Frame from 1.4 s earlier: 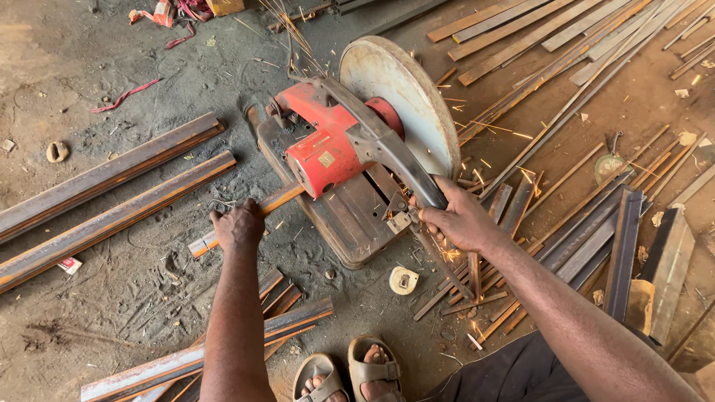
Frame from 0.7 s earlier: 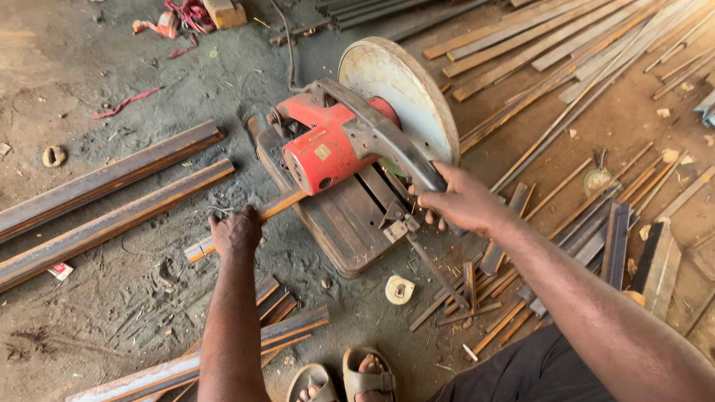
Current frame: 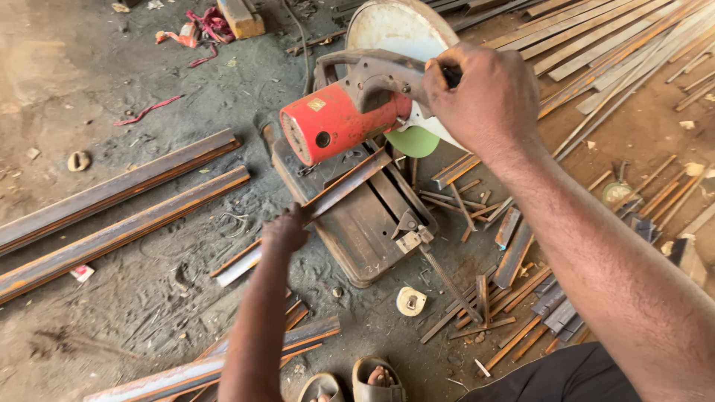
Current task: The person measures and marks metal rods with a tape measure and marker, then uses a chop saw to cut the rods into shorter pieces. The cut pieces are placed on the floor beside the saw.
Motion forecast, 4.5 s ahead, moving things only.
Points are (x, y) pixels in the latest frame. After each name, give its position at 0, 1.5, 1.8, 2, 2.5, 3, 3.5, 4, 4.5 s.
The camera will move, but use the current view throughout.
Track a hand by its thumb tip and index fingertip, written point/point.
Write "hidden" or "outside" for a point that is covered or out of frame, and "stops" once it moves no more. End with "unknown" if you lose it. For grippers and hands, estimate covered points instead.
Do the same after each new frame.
red chop saw cutting head: (369, 94) (374, 92) (376, 93) (378, 93) (375, 94) (374, 96) (368, 100) (371, 124) (376, 126)
short rusty angle iron: (304, 214) (137, 256) stops
short rusty angle iron: (210, 365) (210, 365) (210, 365) (223, 360) (233, 323) (288, 249) (289, 240) (301, 206) (305, 202)
left hand: (305, 231)/(293, 210) (228, 335)/(222, 306) (237, 383)/(232, 333) (234, 384)/(239, 332) (230, 346)/(245, 303) (295, 247)/(298, 227) (273, 253)/(259, 255) (294, 215)/(274, 214) (287, 218)/(272, 215)
right hand: (431, 70)/(442, 67) (429, 55)/(448, 49) unknown

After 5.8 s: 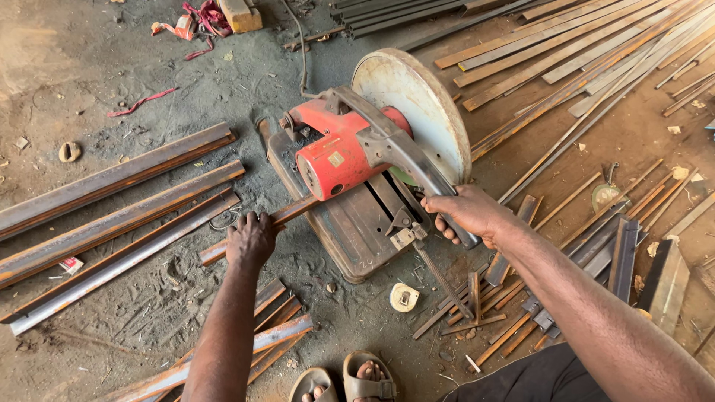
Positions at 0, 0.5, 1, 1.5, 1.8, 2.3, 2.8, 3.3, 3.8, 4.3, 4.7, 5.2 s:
red chop saw cutting head: (372, 138) (371, 140) (372, 141) (372, 142) (373, 143) (373, 143) (374, 144) (374, 147) (375, 148) stops
left hand: (277, 225)/(263, 222) (279, 224)/(263, 220) (278, 226)/(263, 221) (278, 226)/(263, 221) (281, 226)/(264, 220) (279, 225)/(267, 212) (262, 232)/(269, 207) (267, 231)/(269, 209) (267, 234)/(269, 208) (269, 229)/(271, 213) (266, 232)/(271, 211) (258, 238)/(271, 205)
right hand: (427, 205)/(429, 214) (427, 205)/(428, 213) (429, 207)/(428, 215) (427, 209)/(429, 218) (427, 210)/(428, 219) (428, 213)/(425, 217) (430, 221)/(424, 215) (429, 224)/(423, 217) (429, 226)/(424, 219) stops

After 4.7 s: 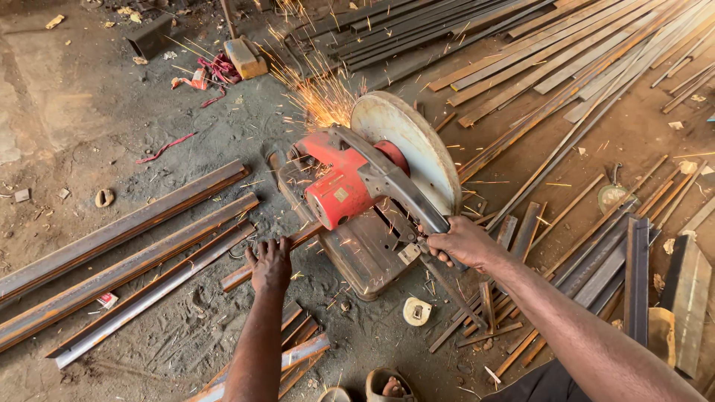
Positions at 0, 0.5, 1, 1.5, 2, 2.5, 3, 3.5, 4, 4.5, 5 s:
red chop saw cutting head: (372, 173) (373, 174) (372, 174) (372, 174) (373, 175) (373, 175) (374, 176) (372, 172) (365, 151) (366, 160) (367, 162)
left hand: (278, 259)/(282, 238) (271, 265)/(281, 233) (278, 255)/(281, 234) (273, 259)/(282, 234) (275, 258)/(283, 233) (274, 257)/(283, 233) (276, 254)/(283, 233) (283, 252)/(282, 237) (303, 249)/(280, 241) (300, 243)/(281, 240) (300, 244)/(282, 237)
right hand: (429, 243)/(425, 235) (429, 244)/(424, 234) (429, 245)/(424, 235) (427, 246)/(423, 236) (428, 247)/(423, 237) (429, 249)/(424, 237) (429, 250)/(424, 238) (426, 240)/(423, 232) (425, 205)/(419, 192) (428, 220)/(425, 210) (428, 223)/(424, 211)

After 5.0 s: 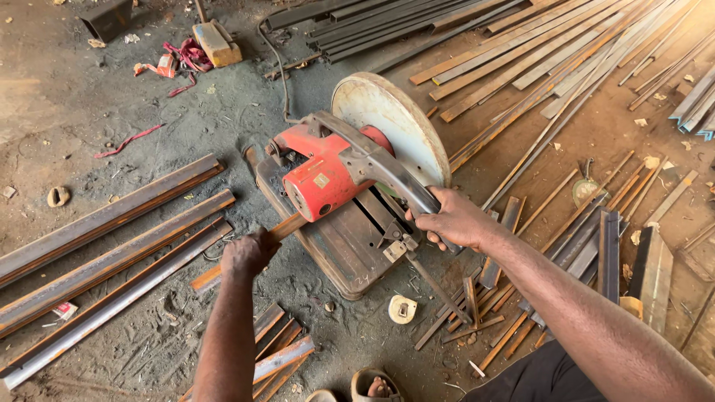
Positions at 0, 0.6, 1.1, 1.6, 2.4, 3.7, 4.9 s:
red chop saw cutting head: (354, 159) (352, 158) (352, 160) (353, 161) (355, 160) (355, 162) (341, 127)
short rusty angle iron: (284, 229) (280, 231) (280, 230) (280, 231) (280, 230) (281, 229) (256, 259)
left hand: (280, 244)/(262, 236) (276, 244)/(259, 243) (277, 245)/(260, 240) (278, 246)/(261, 243) (276, 245)/(260, 242) (277, 247)/(262, 241) (235, 279)/(224, 268)
right hand: (419, 223)/(413, 210) (417, 224)/(411, 210) (415, 226)/(410, 213) (415, 227)/(409, 215) (416, 229)/(409, 216) (415, 234)/(407, 220) (399, 83)/(414, 54)

